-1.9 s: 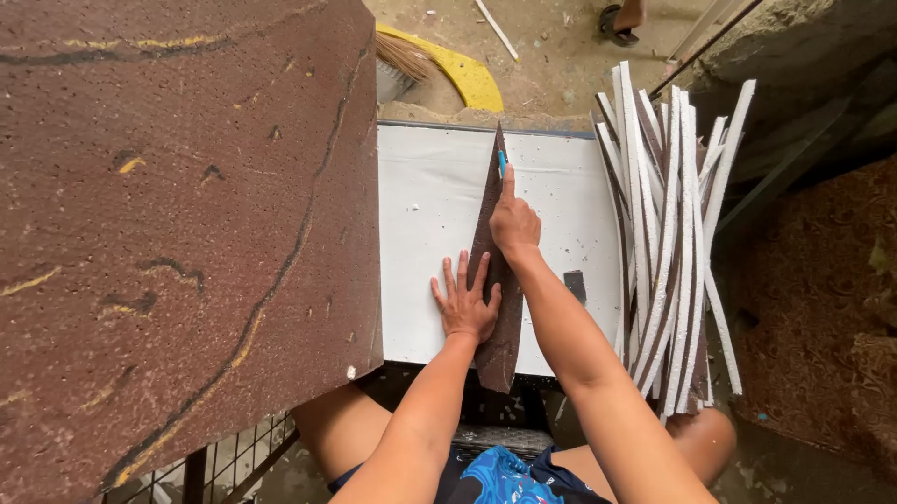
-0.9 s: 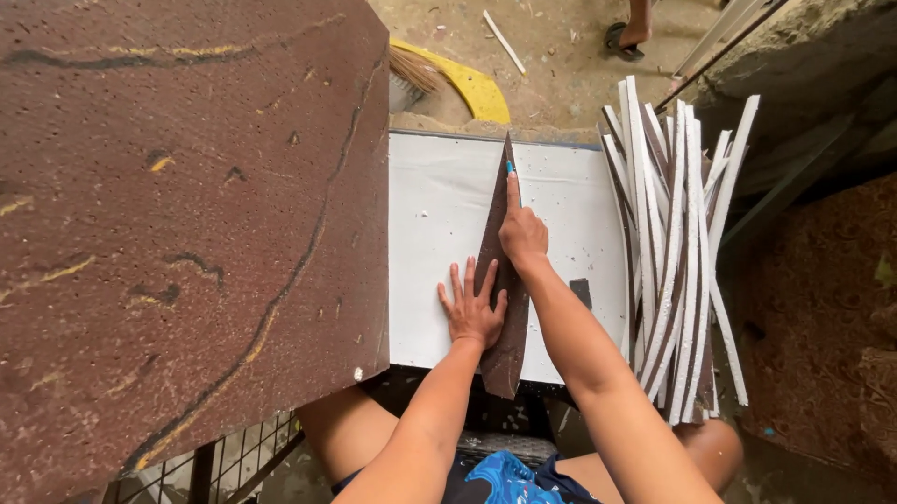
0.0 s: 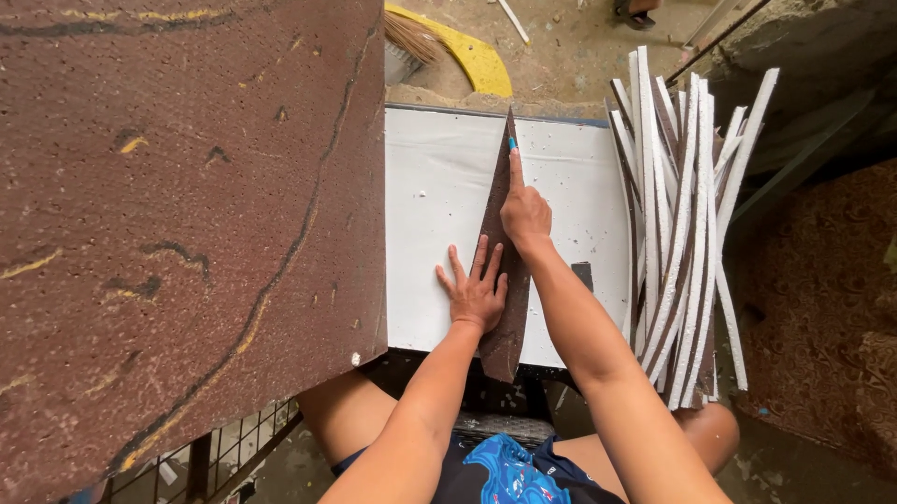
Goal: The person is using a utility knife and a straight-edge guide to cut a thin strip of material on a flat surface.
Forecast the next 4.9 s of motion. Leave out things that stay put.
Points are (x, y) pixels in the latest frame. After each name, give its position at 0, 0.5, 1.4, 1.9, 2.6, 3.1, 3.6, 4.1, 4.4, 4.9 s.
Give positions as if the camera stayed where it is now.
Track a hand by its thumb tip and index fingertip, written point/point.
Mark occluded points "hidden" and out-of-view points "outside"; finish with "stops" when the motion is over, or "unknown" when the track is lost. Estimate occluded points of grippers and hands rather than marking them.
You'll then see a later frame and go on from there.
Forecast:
blue utility knife: (513, 146) (513, 145) (514, 151) (515, 154) (515, 160) (517, 167) (517, 171) (519, 177) (520, 181) (521, 187)
right hand: (519, 197)/(514, 150) (519, 196)/(514, 148) (520, 203)/(515, 155) (520, 206)/(515, 158) (523, 212)/(517, 165) (523, 219)/(518, 172) (523, 224)/(519, 177) (523, 231)/(521, 183) (522, 234)/(521, 188) (520, 238)/(522, 193)

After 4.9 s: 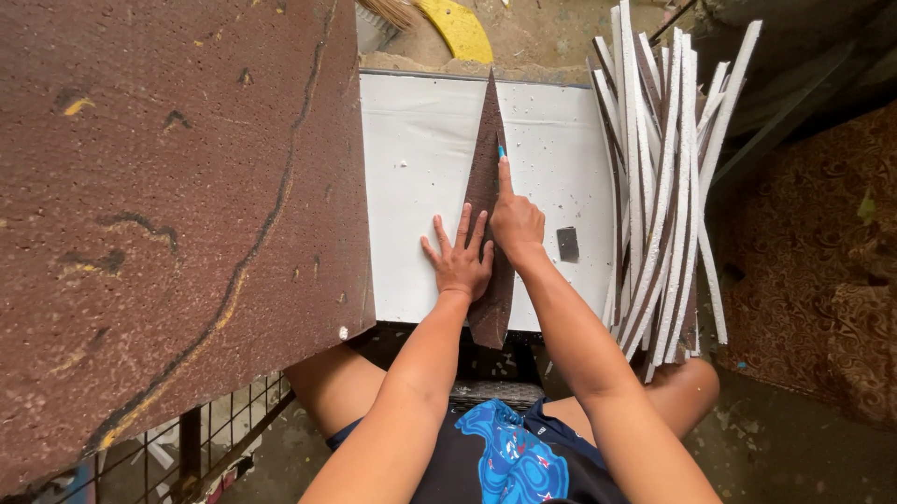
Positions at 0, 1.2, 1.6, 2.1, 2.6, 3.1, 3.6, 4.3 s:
blue utility knife: (502, 153) (504, 171) (508, 181) (504, 168) (504, 169) (504, 173) (505, 179) (507, 187)
left hand: (490, 246)/(486, 213) (490, 246)/(487, 214) (494, 252)/(482, 215) (486, 280)/(477, 212) stops
right hand: (503, 206)/(503, 159) (503, 218)/(505, 177) (509, 231)/(513, 192) (508, 211)/(509, 174) (503, 216)/(507, 176) (507, 221)/(510, 181) (510, 230)/(510, 185) (513, 238)/(512, 195)

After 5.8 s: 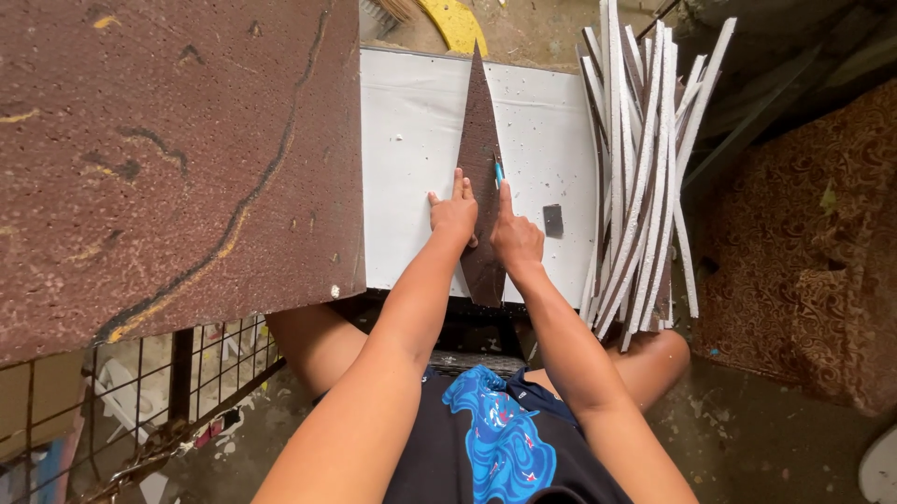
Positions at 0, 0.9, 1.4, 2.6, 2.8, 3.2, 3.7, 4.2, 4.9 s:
blue utility knife: (499, 174) (499, 178) (500, 179) (504, 195) (503, 196) (504, 199) (506, 207) (507, 212) (511, 229)
right hand: (503, 220)/(504, 181) (501, 221)/(503, 185) (501, 223)/(504, 187) (506, 239)/(508, 202) (505, 241)/(508, 205) (508, 245)/(509, 208) (511, 250)/(511, 213) (511, 256)/(513, 219) (507, 265)/(515, 228)

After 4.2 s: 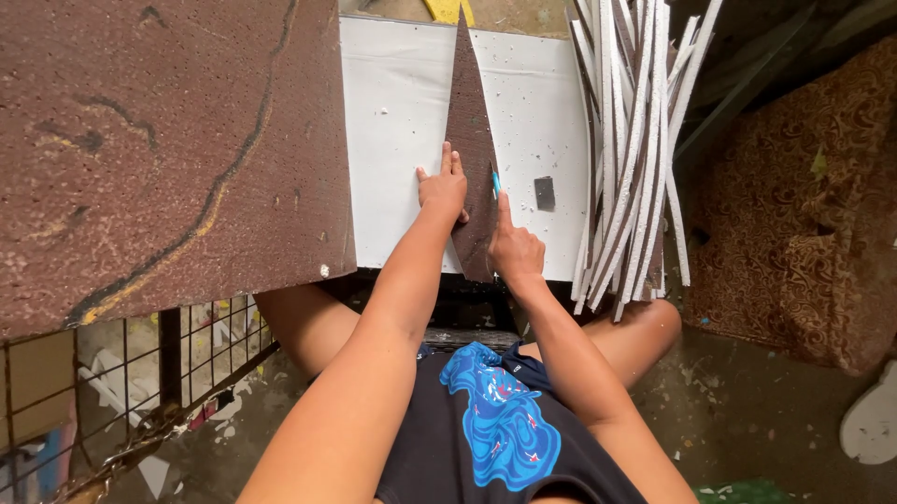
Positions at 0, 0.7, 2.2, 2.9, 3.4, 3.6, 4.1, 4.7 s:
blue utility knife: (496, 185) (500, 203) (494, 191) (496, 199) (496, 206) (497, 207) (498, 211) (497, 224)
left hand: (463, 224)/(452, 157) (465, 222)/(451, 156) (471, 253)/(454, 187) stops
right hand: (502, 230)/(502, 192) (498, 239)/(505, 201) (496, 233)/(500, 198) (499, 242)/(502, 206) (498, 247)/(502, 213) (496, 250)/(502, 216) (496, 255)/(502, 220) (493, 262)/(501, 229)

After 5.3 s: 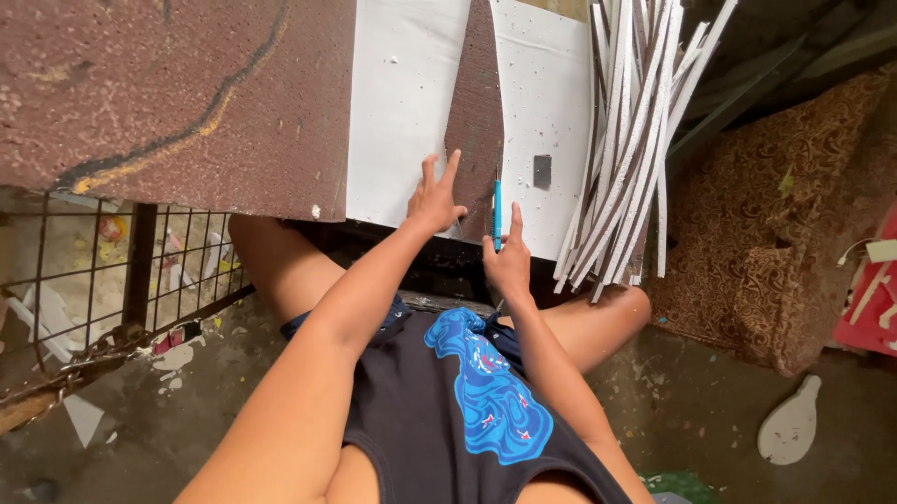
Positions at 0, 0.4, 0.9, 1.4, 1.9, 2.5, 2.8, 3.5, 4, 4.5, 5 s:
blue utility knife: (498, 210) (502, 184) (502, 152) (500, 143) (499, 149) (499, 159) (499, 164) (497, 178) (494, 188) (493, 196) (489, 211)
brown tapered foam piece: (475, 115) (481, 89) (478, 68) (477, 71) (477, 72) stops
left hand: (465, 213)/(456, 154) (471, 200)/(469, 157) (469, 177)/(465, 135) (470, 185)/(464, 134) stops
right hand: (487, 240)/(516, 202) (496, 217)/(509, 181) (495, 185)/(512, 152) (492, 185)/(503, 148) (493, 191)/(504, 154) (494, 203)/(505, 165) (494, 204)/(505, 170) (491, 220)/(502, 186) (489, 229)/(500, 195) (486, 236)/(498, 202) (480, 249)/(494, 214)

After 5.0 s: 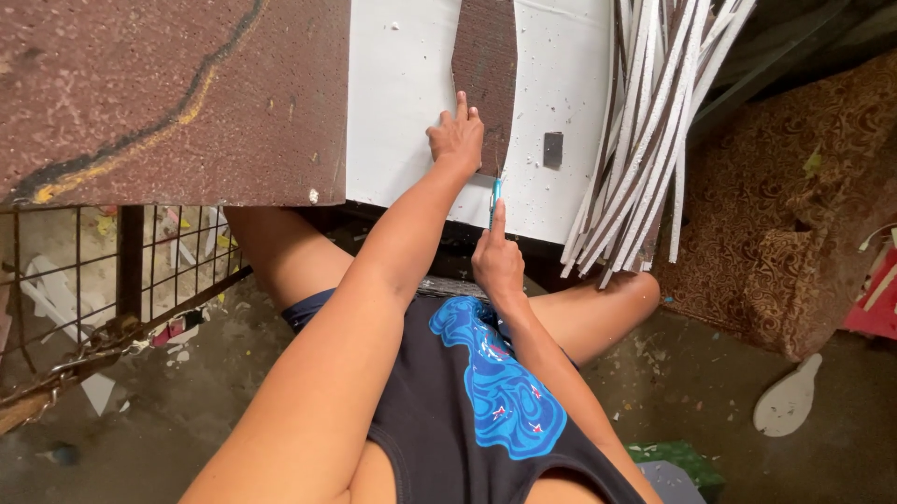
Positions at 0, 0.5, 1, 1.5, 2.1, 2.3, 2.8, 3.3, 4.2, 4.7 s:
blue utility knife: (496, 196) (505, 228) (518, 142) (516, 195) (534, 146) (540, 164) (538, 166) (525, 22) outside outside
brown tapered foam piece: (485, 49) (487, 44) (479, 49) (495, 102) (489, 106) (482, 109) stops
left hand: (473, 168)/(470, 111) (480, 166)/(475, 105) (486, 171)/(470, 126) (465, 242)/(452, 196) (468, 199)/(455, 144) (460, 200)/(445, 147) (486, 134)/(470, 95) stops
right hand: (485, 237)/(501, 200) (500, 261)/(522, 226) (515, 169)/(517, 159) (516, 219)/(518, 206) (528, 174)/(531, 163) (532, 189)/(534, 177) (530, 193)/(533, 181) (519, 57)/(527, 41) (513, 21)/(517, 10) (512, 11)/outside

